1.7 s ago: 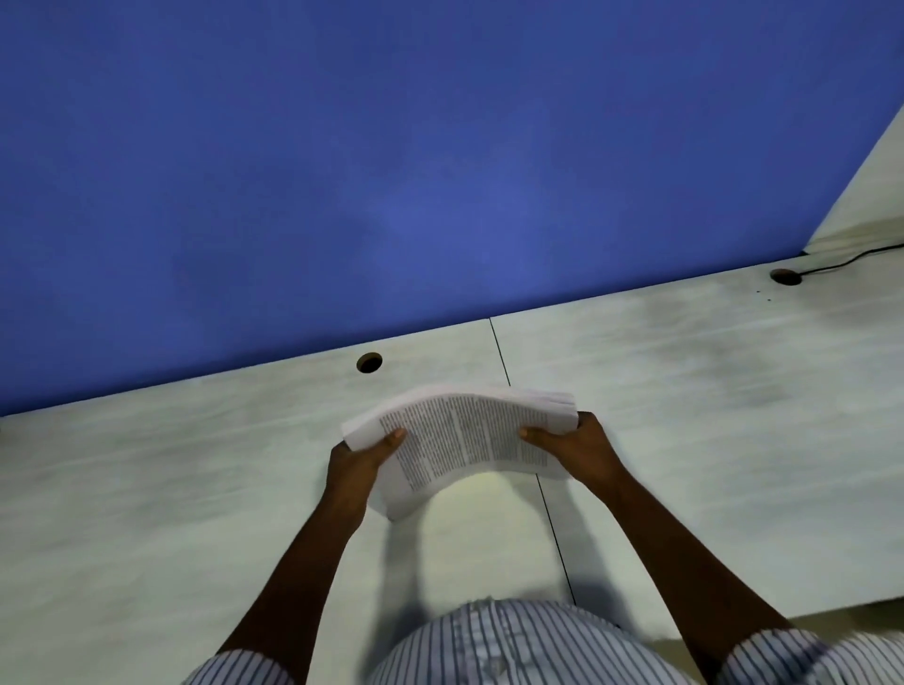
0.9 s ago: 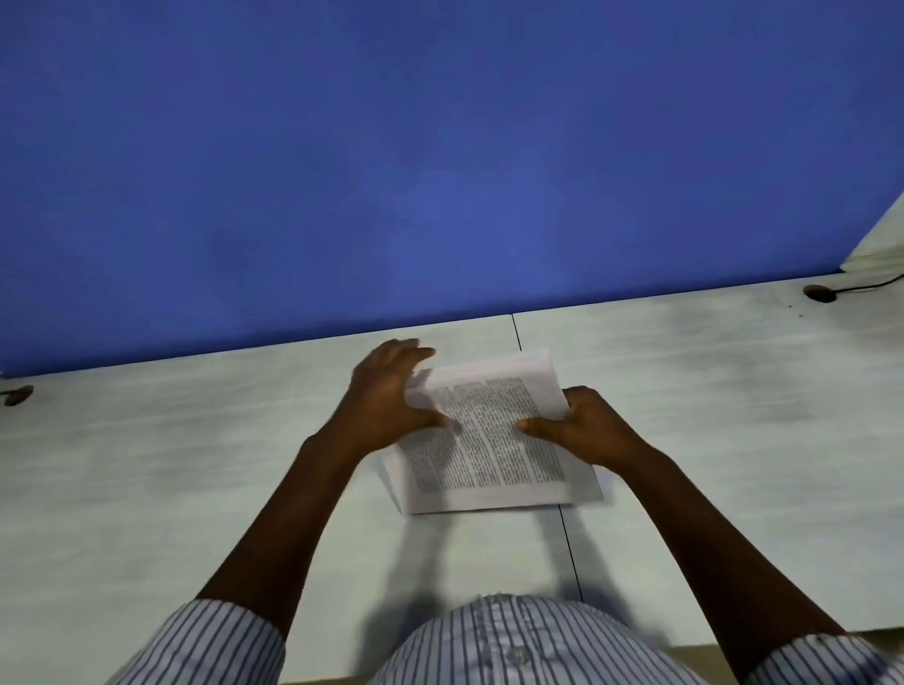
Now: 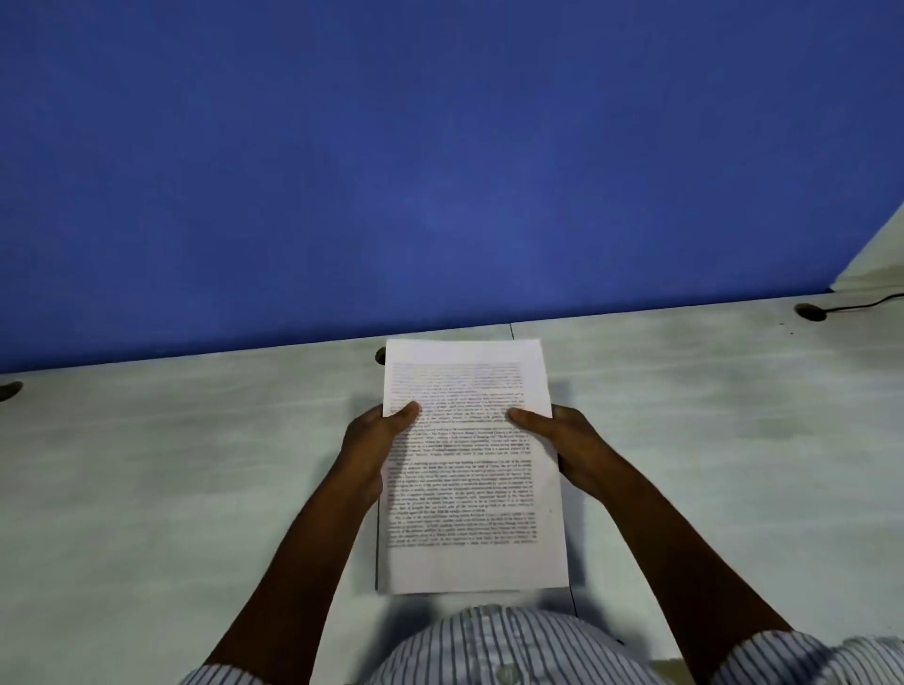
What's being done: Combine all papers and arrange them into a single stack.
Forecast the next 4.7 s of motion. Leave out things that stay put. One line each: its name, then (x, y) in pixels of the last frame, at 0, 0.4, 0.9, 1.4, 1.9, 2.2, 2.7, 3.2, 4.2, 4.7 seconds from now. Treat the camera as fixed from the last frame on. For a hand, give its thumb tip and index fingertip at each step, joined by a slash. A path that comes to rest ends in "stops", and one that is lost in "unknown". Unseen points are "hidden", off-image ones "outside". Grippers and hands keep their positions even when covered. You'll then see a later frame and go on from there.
stack of printed white papers: (470, 463) (470, 468) (456, 419) (464, 429) (477, 435) (479, 441) (482, 441) (452, 438) (418, 457) (407, 436)
left hand: (420, 408)/(421, 404) (436, 425)/(438, 419) (420, 402)/(412, 397) (427, 384)/(421, 358) (506, 400)/(488, 319) (533, 407)/(505, 317) (562, 380)/(510, 309) (415, 400)/(403, 389) (368, 428)/(387, 429) (374, 458)/(352, 421)
right hand: (512, 415)/(506, 408) (499, 424)/(493, 417) (489, 402)/(496, 384) (497, 434)/(503, 416) (494, 433)/(506, 417) (493, 431)/(508, 422) (494, 429)/(510, 421) (480, 438)/(491, 422) (452, 406)/(452, 397) (438, 438)/(451, 419)

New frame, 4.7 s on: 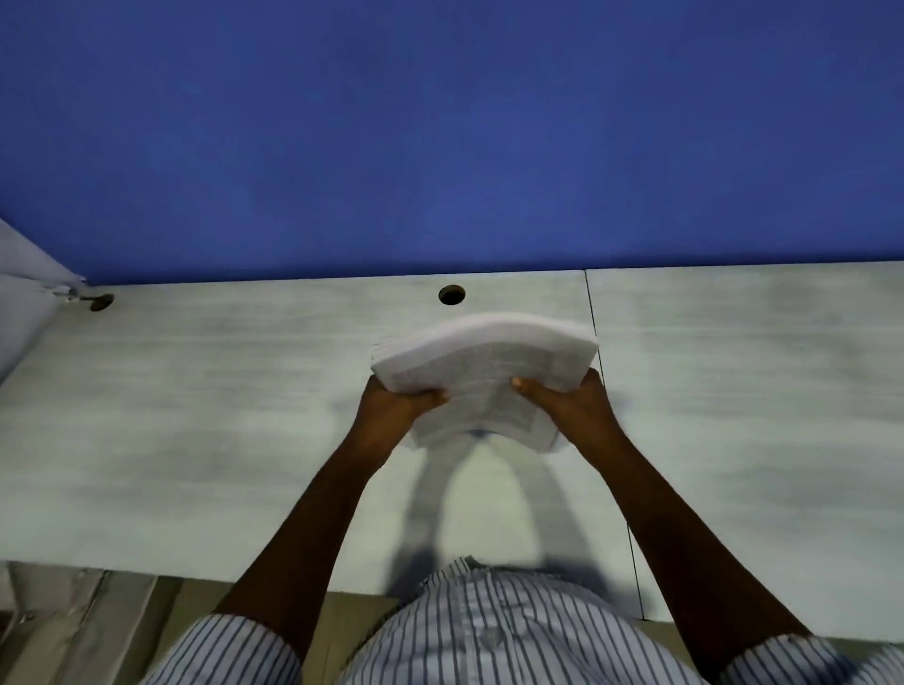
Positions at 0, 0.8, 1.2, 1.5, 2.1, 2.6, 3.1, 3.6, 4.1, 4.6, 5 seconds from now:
stack of printed white papers: (483, 379) (480, 421) (440, 487) (374, 481) (216, 438) (207, 438) (199, 439) (208, 436) stops
left hand: (448, 397)/(427, 358) (452, 431)/(446, 416) (393, 462)/(410, 474) (331, 493)/(345, 495) (169, 449)/(165, 454) (129, 498)/(133, 503) (119, 495)/(104, 527) (125, 495)/(106, 524) (161, 405)/(157, 408) (221, 390)/(231, 367) (228, 395)/(221, 364)
right hand: (516, 384)/(531, 366) (508, 425)/(509, 407) (486, 453)/(470, 455) (397, 470)/(402, 471) (227, 443)/(242, 441) (225, 503)/(240, 505) (233, 501)/(232, 516) (232, 501)/(252, 506) (239, 413)/(274, 407) (221, 387)/(239, 366) (237, 392)/(268, 359)

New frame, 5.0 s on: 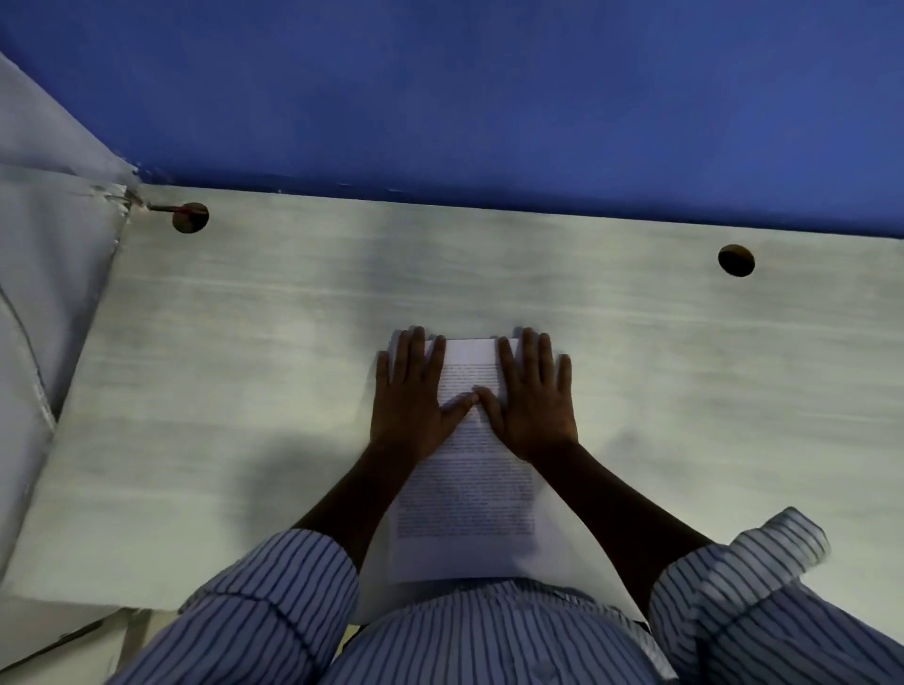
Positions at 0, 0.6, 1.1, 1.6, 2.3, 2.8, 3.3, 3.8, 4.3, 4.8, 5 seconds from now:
left hand: (469, 394)/(433, 341) (439, 489)/(414, 439) (436, 493)/(406, 442) (392, 548)/(360, 521) (391, 549)/(377, 539) (421, 523)/(394, 478) (458, 508)/(443, 452) (451, 489)/(436, 436) (461, 417)/(441, 353) (398, 535)/(378, 492) (389, 549)/(379, 534)
right hand: (482, 391)/(509, 342) (501, 423)/(524, 379) (541, 539)/(556, 496) (534, 564)/(553, 530) (526, 569)/(544, 555) (503, 543)/(529, 484) (469, 473)/(488, 414) (460, 434)/(467, 388) (469, 486)/(490, 415) (523, 542)/(546, 499) (523, 555)/(543, 534)

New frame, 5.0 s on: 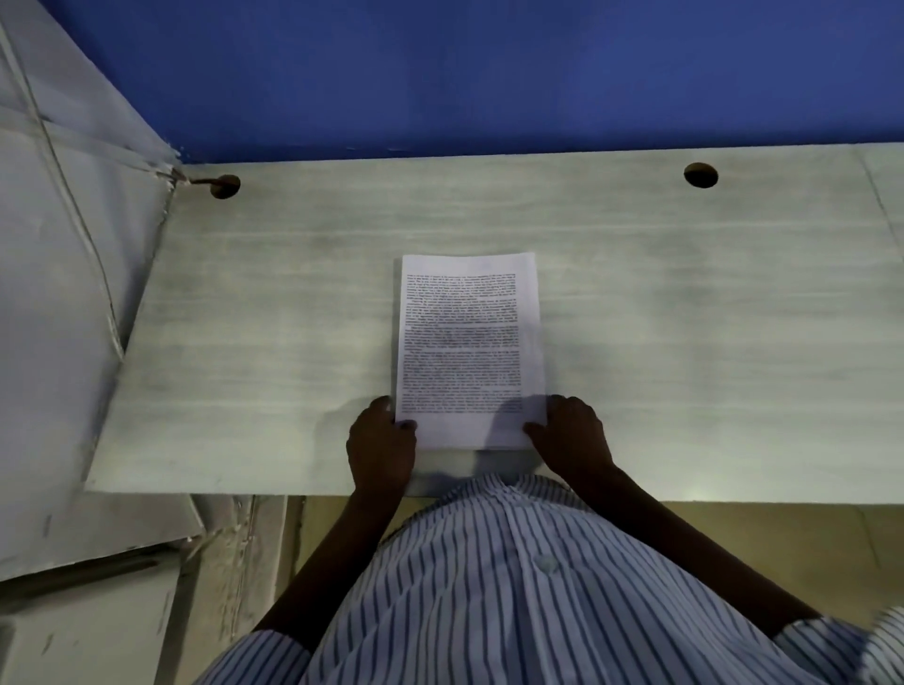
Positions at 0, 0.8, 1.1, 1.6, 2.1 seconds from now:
left hand: (409, 423)/(401, 415) (407, 415)/(387, 407) (438, 345)/(418, 303) (447, 329)/(422, 267) (421, 444)/(407, 410)
right hand: (528, 423)/(546, 411) (534, 421)/(547, 412) (504, 359)/(508, 307) (506, 337)/(511, 266) (530, 406)/(535, 373)

